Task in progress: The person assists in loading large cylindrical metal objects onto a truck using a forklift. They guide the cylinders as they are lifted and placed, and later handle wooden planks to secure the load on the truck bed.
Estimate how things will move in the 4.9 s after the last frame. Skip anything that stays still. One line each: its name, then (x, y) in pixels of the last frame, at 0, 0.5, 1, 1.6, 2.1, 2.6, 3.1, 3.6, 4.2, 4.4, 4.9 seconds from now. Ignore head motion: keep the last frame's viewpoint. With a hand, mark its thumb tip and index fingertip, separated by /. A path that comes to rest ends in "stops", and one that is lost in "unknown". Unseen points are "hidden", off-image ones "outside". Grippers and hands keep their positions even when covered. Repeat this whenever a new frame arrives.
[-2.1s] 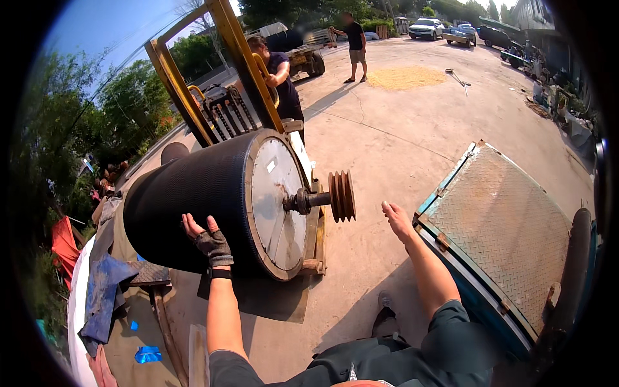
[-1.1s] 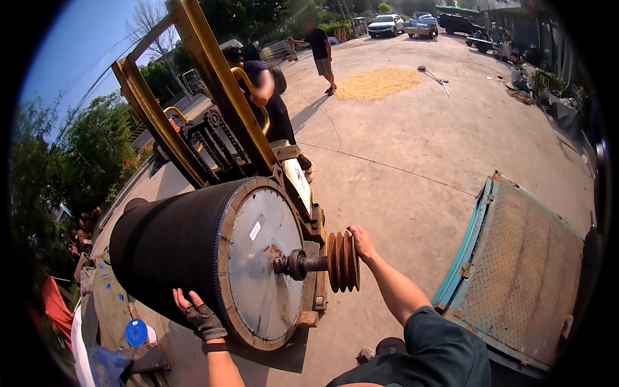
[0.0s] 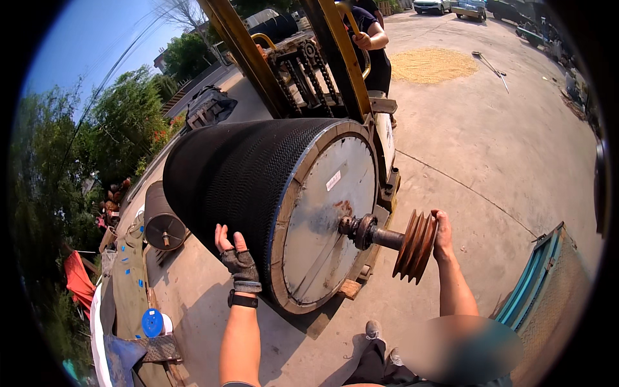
large black roller with pulley: (271, 201) (264, 188) (269, 176) (282, 166) (280, 163) (284, 152) (271, 149) (304, 143) (308, 142) (305, 139) (291, 133)
left hand: (237, 234)/(225, 227) (248, 213)/(233, 207) (253, 201)/(240, 194) (261, 195)/(251, 187) (263, 190)/(254, 182) (268, 177)/(254, 168) (272, 163)/(261, 154) (275, 155)/(268, 145) (273, 146)/(272, 135) (270, 141)/(263, 130) (222, 188)/(221, 186)
right hand: (440, 213)/(432, 213) (440, 214)/(433, 213) (441, 222)/(433, 220) (440, 233)/(432, 230) (439, 237)/(429, 233) (436, 237)/(423, 236) (364, 267)/(353, 259) (406, 268)/(399, 258) (372, 284)/(374, 272) (348, 279)/(358, 272) (285, 262)/(287, 256)

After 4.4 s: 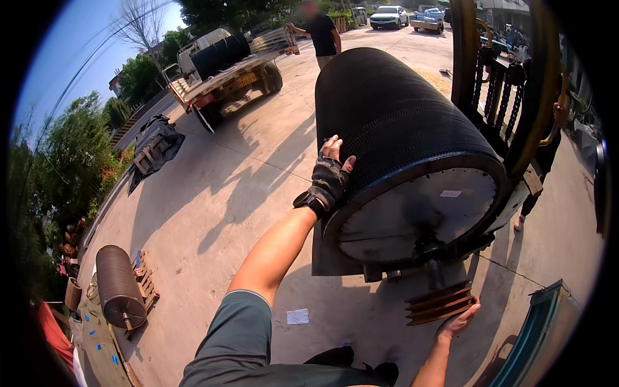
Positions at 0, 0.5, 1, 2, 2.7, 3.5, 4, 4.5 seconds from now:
large black roller with pulley: (406, 155) (382, 147) (357, 125) (280, 133) (266, 112) (281, 113) (314, 100) (308, 105)
yellow manual forklift: (503, 106) (503, 106) (503, 106) (503, 106) (503, 106) (365, 253) (400, 231) (393, 240)
left hand: (354, 157)/(340, 140) (244, 235)/(236, 232) (257, 359)/(249, 360) (217, 334)/(219, 338) (185, 187)/(187, 186) (189, 162)/(197, 161) (217, 276)/(215, 281) (213, 294)/(214, 298)
right hand: (479, 305)/(474, 297) (407, 321)/(411, 312) (328, 302)/(334, 302) (227, 238)/(233, 210) (193, 185)/(200, 160) (307, 341)/(320, 345) (341, 331)/(355, 331) (333, 331)/(346, 334)

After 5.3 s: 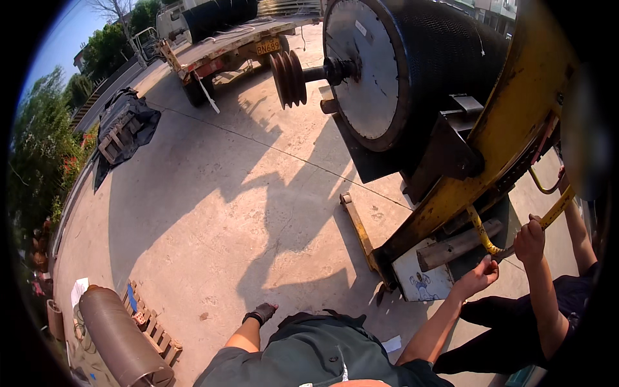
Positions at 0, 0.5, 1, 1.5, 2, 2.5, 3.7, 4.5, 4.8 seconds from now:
large black roller with pulley: (411, 68) (407, 68) (415, 73) (412, 97) (392, 157) (415, 172) (456, 189) (494, 107) (491, 119)
yellow manual forklift: (469, 184) (466, 176) (462, 169) (458, 167) (443, 175) (439, 170) (447, 160) (464, 131) (469, 134)
left hand: (276, 305)/(272, 312) (279, 300)/(272, 304) (304, 316)/(298, 318) (316, 304)/(309, 308) (343, 315)/(338, 317) (339, 328)/(335, 331) (358, 329)/(353, 331) (368, 325)/(360, 327) (368, 315)/(361, 317)
right hand: (490, 256)/(493, 259) (501, 237)/(501, 232) (501, 233)/(503, 239) (498, 238)/(496, 246) (501, 245)/(496, 253) (500, 239)/(496, 247) (489, 245)/(489, 249) (476, 235)/(477, 242) (474, 232)/(474, 240)

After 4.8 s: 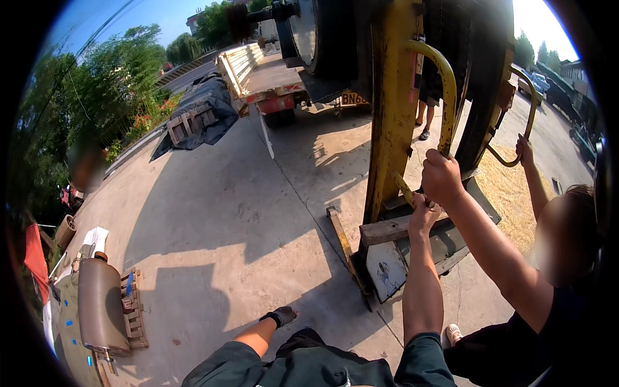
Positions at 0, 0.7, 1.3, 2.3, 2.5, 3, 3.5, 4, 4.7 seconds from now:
large black roller with pulley: (334, 37) (341, 23) (352, 12) (330, 23) (324, 18) (329, 29) (325, 20) (337, 9) (327, 15)
yellow manual forklift: (430, 126) (432, 132) (429, 133) (423, 123) (415, 120) (411, 119) (408, 127) (421, 105) (413, 133)
left hand: (299, 315)/(292, 317) (276, 323)/(269, 323) (267, 345)/(262, 345) (265, 342)/(260, 343) (246, 328)/(242, 331) (252, 296)/(249, 302) (261, 283)/(256, 286) (274, 285)/(269, 285) (273, 295)/(266, 296)
right hand: (417, 195)/(418, 205) (407, 194)/(411, 202) (394, 189)/(401, 193) (404, 191)/(407, 192) (408, 188)/(410, 191) (416, 186)/(413, 196) (410, 188)/(410, 192) (407, 190)/(414, 193) (407, 185)/(411, 188)

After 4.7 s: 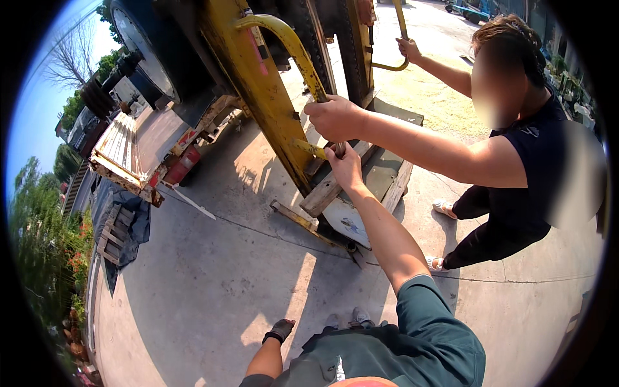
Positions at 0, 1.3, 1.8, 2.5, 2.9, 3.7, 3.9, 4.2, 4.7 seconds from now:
large black roller with pulley: (164, 48) (199, 72) (196, 68) (179, 73) (161, 78) (145, 93) (138, 93) (136, 97) (145, 91)
yellow manual forklift: (305, 102) (328, 87) (328, 88) (309, 101) (303, 111) (291, 132) (284, 134) (272, 139) (275, 126)
left hand: (296, 320)/(292, 325) (321, 303)/(319, 307) (311, 304)/(309, 311) (279, 323)/(276, 329) (295, 320)/(293, 324) (257, 347)/(256, 351) (259, 348)/(258, 352) (262, 337)/(264, 342) (262, 346)/(264, 352)
right hand: (330, 150)/(335, 150) (376, 93)/(373, 97) (369, 104)/(369, 108) (359, 139)/(359, 144) (350, 171)/(350, 177) (351, 189)/(354, 190) (340, 192)/(342, 195) (326, 194)/(330, 198) (321, 179)/(323, 182)

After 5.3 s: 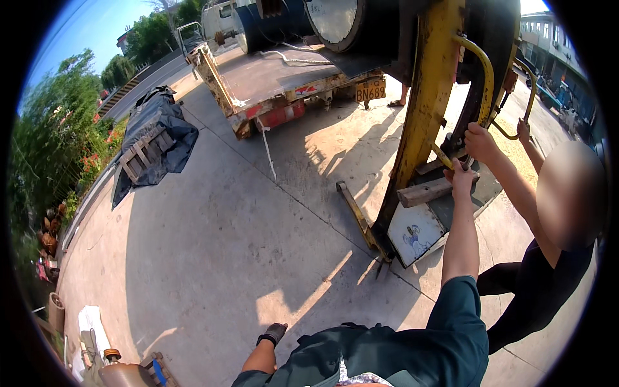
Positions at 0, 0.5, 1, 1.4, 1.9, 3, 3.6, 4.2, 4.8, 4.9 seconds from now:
large black roller with pulley: (360, 24) (354, 22) (351, 21) (352, 18) (351, 14) outside stops
yellow manual forklift: (445, 116) (438, 104) (433, 103) (430, 97) (428, 97) (430, 91) stops
left hand: (287, 325)/(284, 331) (278, 314)/(272, 322) (298, 276)/(292, 280) (303, 284)/(298, 290) (309, 285)/(302, 291) (305, 290)/(299, 297) (391, 286)/(382, 287) (446, 331)/(435, 328) (520, 312)/(513, 315) (527, 308)/(520, 311)
right hand: (455, 159)/(455, 163) (453, 143)/(452, 146) (449, 139)/(448, 143) (447, 139)/(445, 142) (445, 138)/(443, 141) (446, 156)/(453, 156) (485, 332)/(485, 331) (514, 328)/(513, 329) (533, 312)/(532, 314) (533, 309)/(532, 312)

